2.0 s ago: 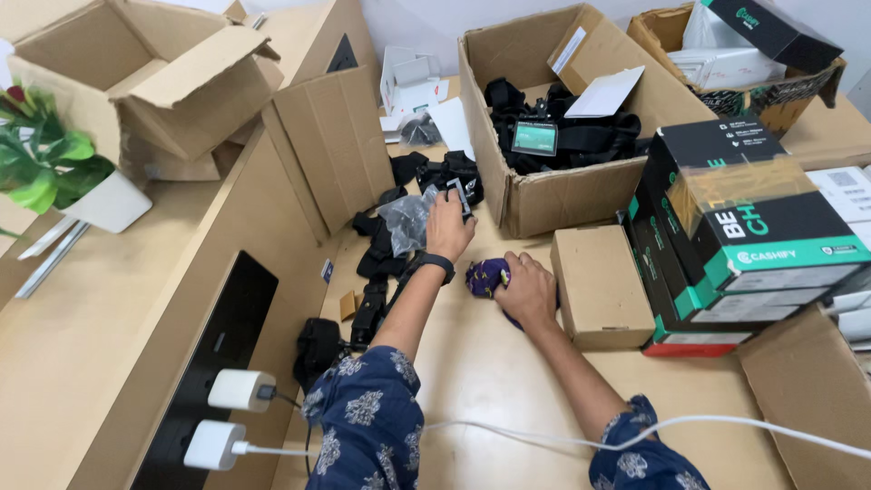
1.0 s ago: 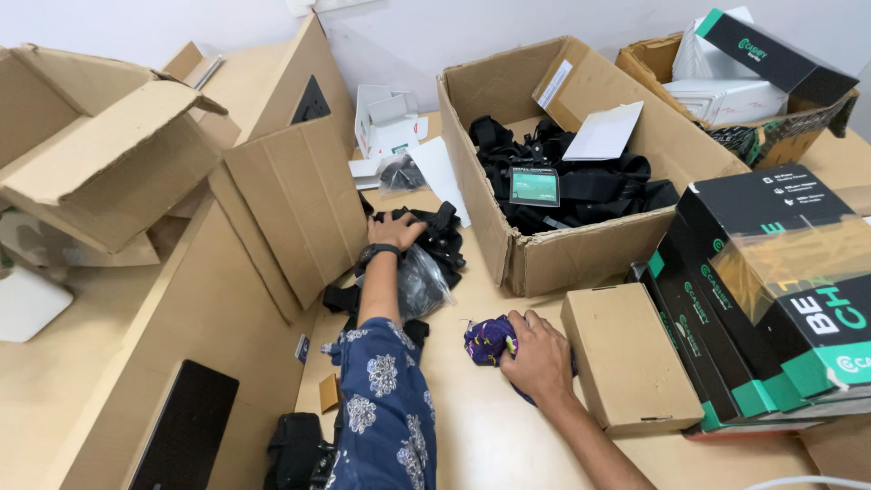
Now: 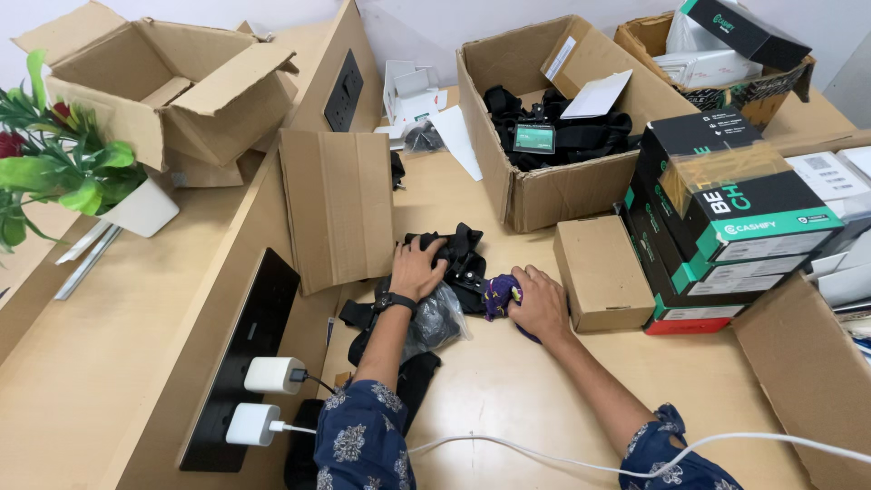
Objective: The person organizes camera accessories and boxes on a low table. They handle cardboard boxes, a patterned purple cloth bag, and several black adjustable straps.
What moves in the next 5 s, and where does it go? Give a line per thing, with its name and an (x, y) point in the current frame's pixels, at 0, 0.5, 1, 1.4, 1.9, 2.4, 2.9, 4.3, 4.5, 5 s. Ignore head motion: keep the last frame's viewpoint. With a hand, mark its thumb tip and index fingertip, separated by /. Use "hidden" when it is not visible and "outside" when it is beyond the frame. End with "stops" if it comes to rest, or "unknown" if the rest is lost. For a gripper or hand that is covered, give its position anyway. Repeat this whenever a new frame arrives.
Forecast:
folded cardboard sheet: (338, 208) (333, 209) (355, 145) (458, 38) (549, 82) (542, 91) stops
purple patterned cloth bag: (502, 294) (501, 297) (498, 295) (505, 291) (514, 286) (508, 284) (507, 278) (517, 353) (531, 356) (558, 383)
black strap bundle: (396, 170) (396, 170) (396, 170) (396, 170) (396, 170) (396, 170) (390, 159) (516, 127) (542, 123) (542, 123)
left hand: (443, 262)/(442, 240) (390, 242)/(365, 202) (414, 183)/(395, 152) (445, 68)/(426, 61) (511, 89)/(511, 94) (423, 158)/(412, 146) (406, 198)/(389, 171) (535, 142)/(527, 117) (528, 225)/(530, 208) (502, 311)/(504, 307)
right hand: (515, 300)/(515, 278) (516, 301)/(514, 280) (513, 301)/(512, 280) (513, 298)/(517, 274) (513, 298)/(516, 274) (515, 292)/(518, 274) (517, 291)/(516, 272) (532, 363)/(534, 334) (550, 366)/(550, 337) (543, 370)/(562, 348)

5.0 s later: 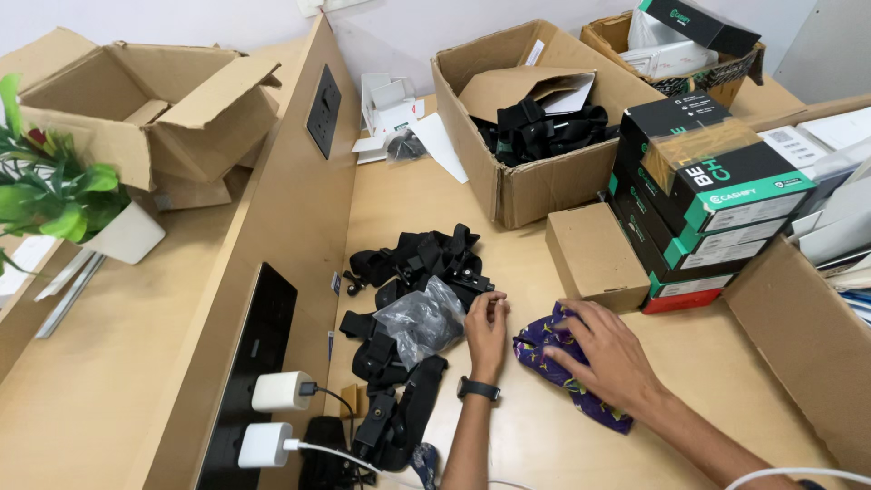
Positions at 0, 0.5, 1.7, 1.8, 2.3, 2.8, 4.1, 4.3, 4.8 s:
black adjustable strap: (438, 253) (436, 253) (502, 129) (503, 130) (510, 135) (505, 132) hidden hidden hidden
black adjustable strap with mount: (463, 283) (463, 283) (463, 283) (463, 283) (463, 283) (444, 267) (565, 115) stops
left hand: (501, 301)/(503, 298) (499, 297)/(503, 292) (500, 293)/(504, 289) (500, 294)/(504, 290) (505, 293)/(507, 290) (524, 309)/(520, 306) (518, 301)/(515, 293) stops
right hand: (549, 351)/(564, 328) (448, 277)/(443, 254) (492, 144)/(505, 112) (498, 152)/(519, 142) (502, 151)/(522, 150) (479, 307)/(451, 277) (528, 155)/(551, 161) (534, 154)/(553, 162) (421, 252)/(389, 229)

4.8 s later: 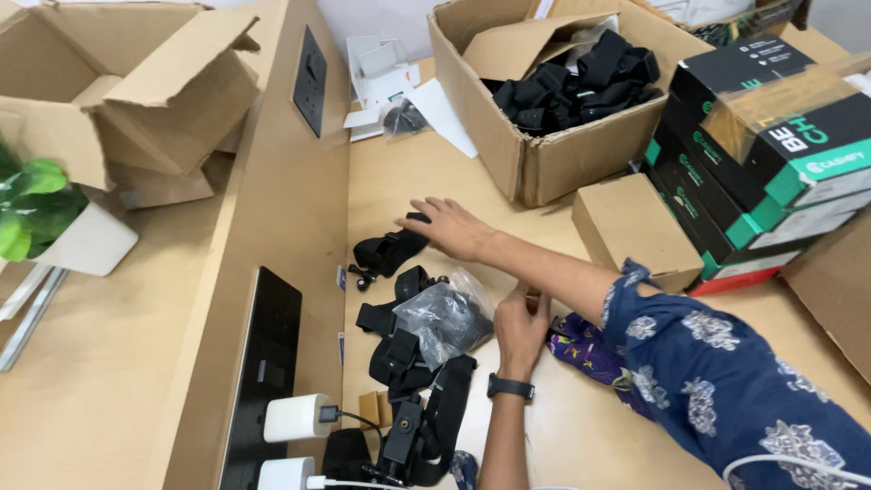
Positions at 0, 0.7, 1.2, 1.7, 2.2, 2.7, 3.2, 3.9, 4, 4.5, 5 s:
clear plastic bag of black parts: (444, 317) (444, 317) (444, 317) (444, 317) (452, 317) (483, 273) (524, 24) (507, 42) stops
black adjustable strap with screw: (389, 248) (464, 239) (522, 17) (535, 60) (535, 60) (535, 60) hidden hidden hidden hidden hidden
black head strap with mount: (408, 287) (408, 287) (408, 287) (408, 287) (408, 287) (408, 287) (408, 287) (427, 285) (430, 279) (464, 266) (477, 250)
left hand: (546, 293)/(539, 286) (548, 295)/(543, 286) (551, 295)/(545, 286) (550, 292)/(544, 282) (549, 301)/(538, 296) (562, 295)/(559, 290) (554, 296)/(553, 292) (528, 287)/(524, 284) (527, 288)/(524, 279) (526, 289)/(521, 283) (486, 291)/(470, 270)
right hand: (435, 242)/(398, 218) (483, 230)/(470, 220) (552, 21)/(548, 24) (495, 157)/(508, 119) (474, 328)/(463, 279) (489, 238)/(473, 238) (540, 34)/(539, 18) (458, 294)/(410, 275) (460, 288)/(420, 264) (492, 267)/(472, 239) (521, 282)/(509, 261)

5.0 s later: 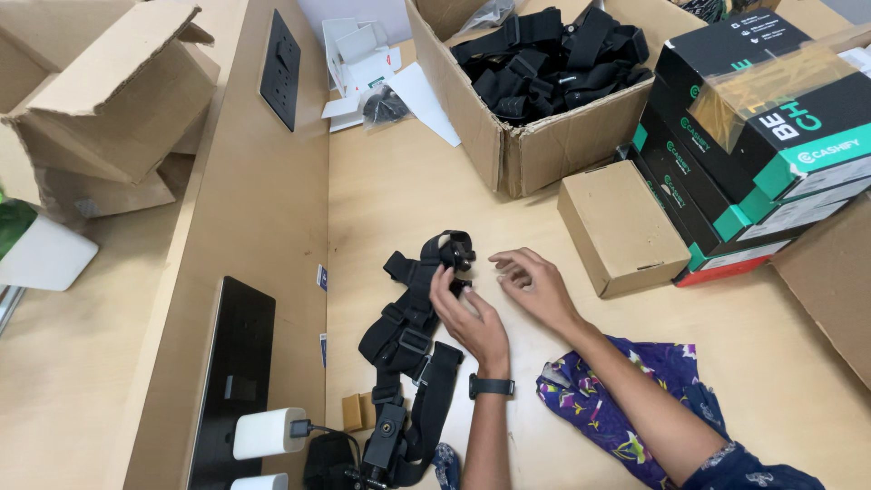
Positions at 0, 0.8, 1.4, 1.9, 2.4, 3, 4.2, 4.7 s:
black head strap with mount: (438, 264) (468, 259) (517, 261) (524, 264) (503, 275) (504, 287) (501, 260) (527, 204)
left hand: (467, 291)/(449, 270) (483, 287)/(466, 263) (511, 281)/(450, 256) (506, 291)/(480, 263) (493, 275)/(484, 268) (492, 278)/(488, 268) (486, 278)/(479, 268) (490, 277)/(471, 260)
right hand: (505, 279)/(492, 258) (500, 241)/(505, 233) (515, 232)/(505, 246) (542, 207)/(529, 213) (510, 229)/(508, 227) (505, 311)/(481, 246) (505, 289)/(495, 239) (503, 215)/(519, 174)

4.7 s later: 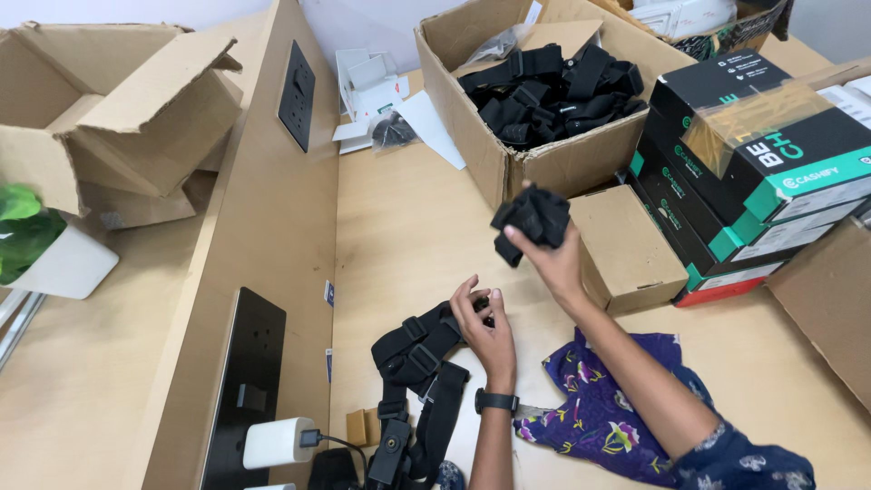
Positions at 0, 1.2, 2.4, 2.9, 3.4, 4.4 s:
black head strap with mount: (532, 220) (516, 99) (526, 116) stops
black adjustable strap with buckles: (416, 344) (416, 344) (438, 330) (499, 281) (511, 275) (489, 273)
left hand: (495, 291)/(477, 275) (508, 292)/(496, 275) (468, 304)/(466, 296) (518, 295)/(461, 268) (501, 287)/(497, 275) (488, 291)/(468, 287)
right hand: (508, 231)/(524, 193) (493, 115)/(509, 120) (489, 334)/(462, 305) (531, 282)/(506, 268) (516, 260)/(502, 238) (490, 276)/(486, 258)

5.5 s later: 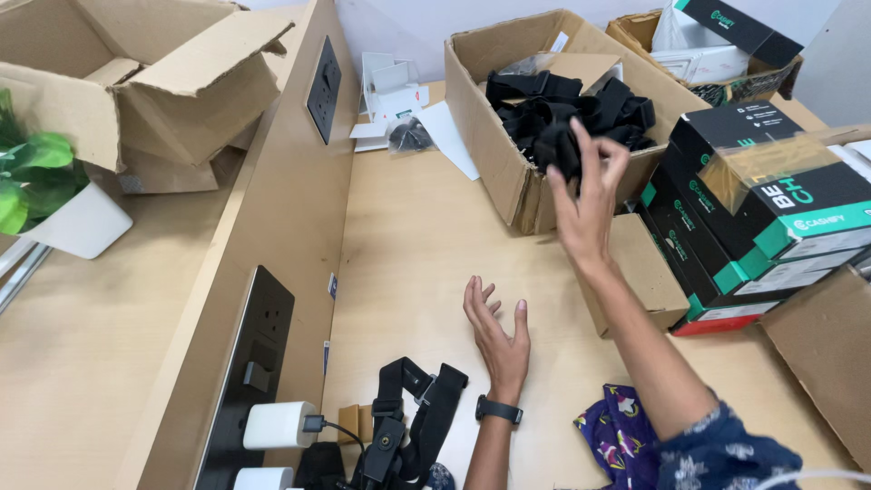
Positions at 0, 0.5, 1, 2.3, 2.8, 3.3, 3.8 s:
black strap with phone clamp: (408, 422) (408, 422) (414, 425) (513, 274) (538, 273) (512, 282) (489, 293)
left hand: (521, 303)/(477, 277) (512, 300)/(475, 278) (539, 310)/(527, 298) (517, 304)/(490, 283) (540, 305)/(522, 285) (499, 292)/(508, 279) (477, 297)/(489, 285)
right hand: (552, 173)/(576, 128) (540, 164)/(544, 150) (470, 403)/(427, 379) (532, 242)/(529, 228) (553, 214)/(562, 209) (527, 254)/(515, 253) (510, 310)/(491, 268)

